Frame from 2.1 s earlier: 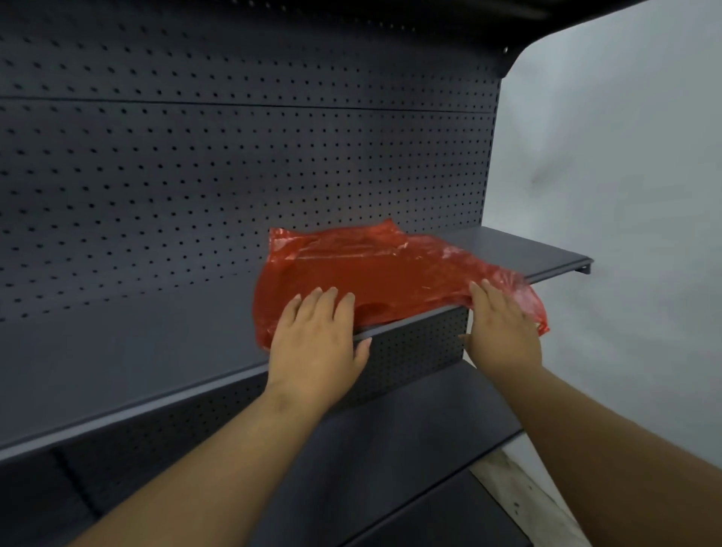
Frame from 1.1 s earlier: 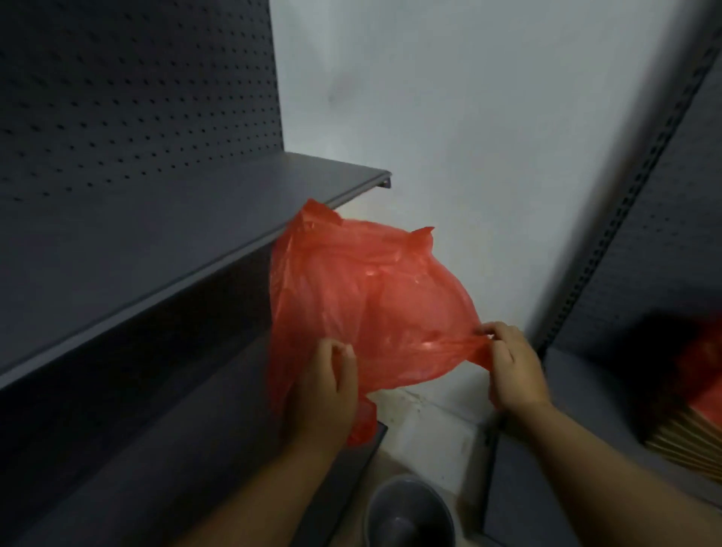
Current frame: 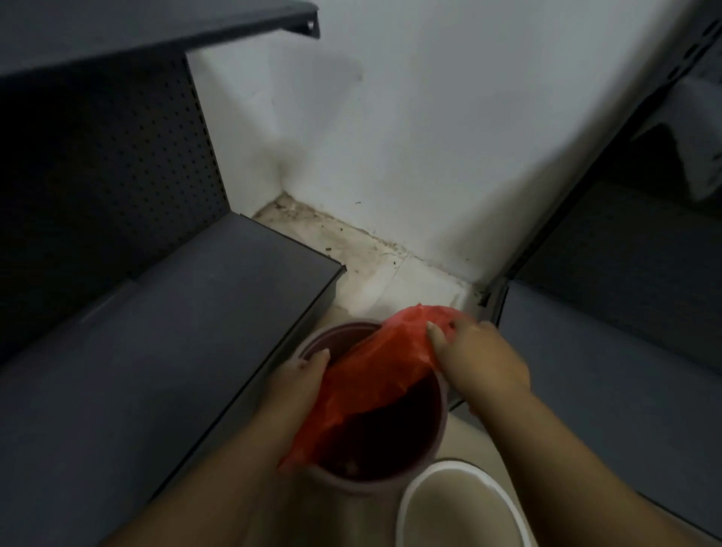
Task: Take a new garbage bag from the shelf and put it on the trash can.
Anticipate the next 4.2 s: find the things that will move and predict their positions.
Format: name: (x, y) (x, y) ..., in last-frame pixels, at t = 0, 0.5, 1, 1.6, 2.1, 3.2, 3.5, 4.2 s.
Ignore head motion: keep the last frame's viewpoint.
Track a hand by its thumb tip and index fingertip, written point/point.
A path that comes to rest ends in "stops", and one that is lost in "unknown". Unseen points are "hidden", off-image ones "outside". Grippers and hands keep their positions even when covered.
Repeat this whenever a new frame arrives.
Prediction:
red plastic garbage bag: (370, 378) (361, 387) (331, 428) (368, 404) (370, 392) (359, 374) (358, 384) (347, 381)
left hand: (325, 345)/(329, 363) (330, 355)/(332, 373) (319, 396)/(318, 400) (296, 344)/(301, 345) (326, 365)/(339, 364) (321, 339)/(329, 317) (315, 339)/(324, 334) (281, 362)/(290, 346)
right hand: (431, 315)/(446, 321) (397, 346)/(418, 337) (367, 437)/(372, 408) (439, 368)/(429, 368) (454, 339)/(434, 325) (402, 334)/(412, 358) (401, 357)/(409, 379) (403, 355)/(408, 332)

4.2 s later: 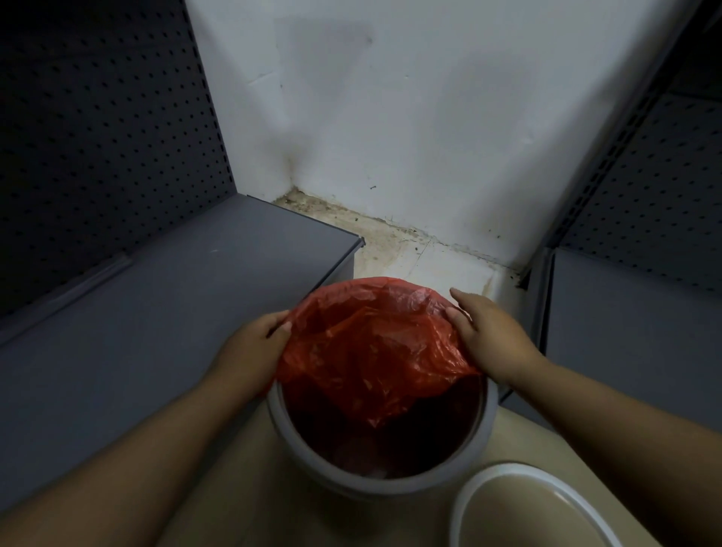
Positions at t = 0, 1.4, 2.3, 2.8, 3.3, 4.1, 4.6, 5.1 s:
red plastic garbage bag: (375, 344) (379, 383) (388, 396) (379, 393) (379, 394) (376, 346) (376, 342) (382, 343)
white plastic pressure ring: (532, 524) (532, 524) (532, 524) (532, 524) (532, 524) (532, 524) outside (534, 544)
round gray trash can: (381, 389) (381, 389) (381, 389) (381, 389) (380, 395) (374, 353) stops
left hand: (290, 318)/(301, 304) (303, 484)/(314, 492) (360, 384)/(345, 398) (337, 317)/(331, 279) (337, 286)/(326, 306) (291, 296)/(293, 299) (296, 283)/(293, 273) (297, 295)/(296, 282)
right hand: (445, 308)/(448, 286) (520, 432)/(508, 429) (495, 364)/(474, 356) (433, 336)/(436, 295) (426, 293)/(434, 312) (457, 274)/(442, 300) (480, 485)/(466, 469) (445, 500)/(447, 493)

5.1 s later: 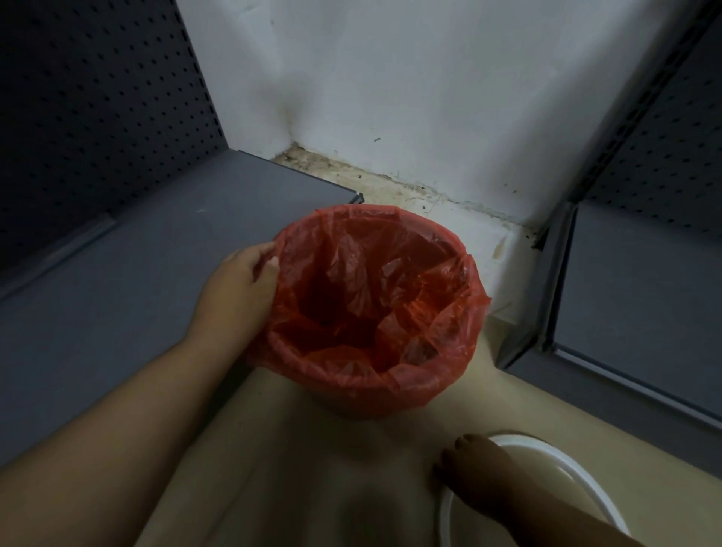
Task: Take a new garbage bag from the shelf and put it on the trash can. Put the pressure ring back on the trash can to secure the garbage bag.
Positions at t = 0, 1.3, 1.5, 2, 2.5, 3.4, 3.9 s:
white plastic pressure ring: (532, 508) (379, 241) (369, 253) (379, 283) (372, 296) stops
left hand: (275, 254)/(276, 240) (186, 203)/(243, 215) (226, 206)/(267, 226) (280, 240)/(279, 227) (264, 248)/(264, 229) (300, 234)/(289, 217) (315, 232)/(297, 215)
right hand: (439, 465)/(443, 458) (491, 197)/(503, 219) (471, 218)/(481, 236) (463, 224)/(451, 226) (447, 229)/(439, 238) (418, 239)/(427, 240) (415, 247)/(427, 231)

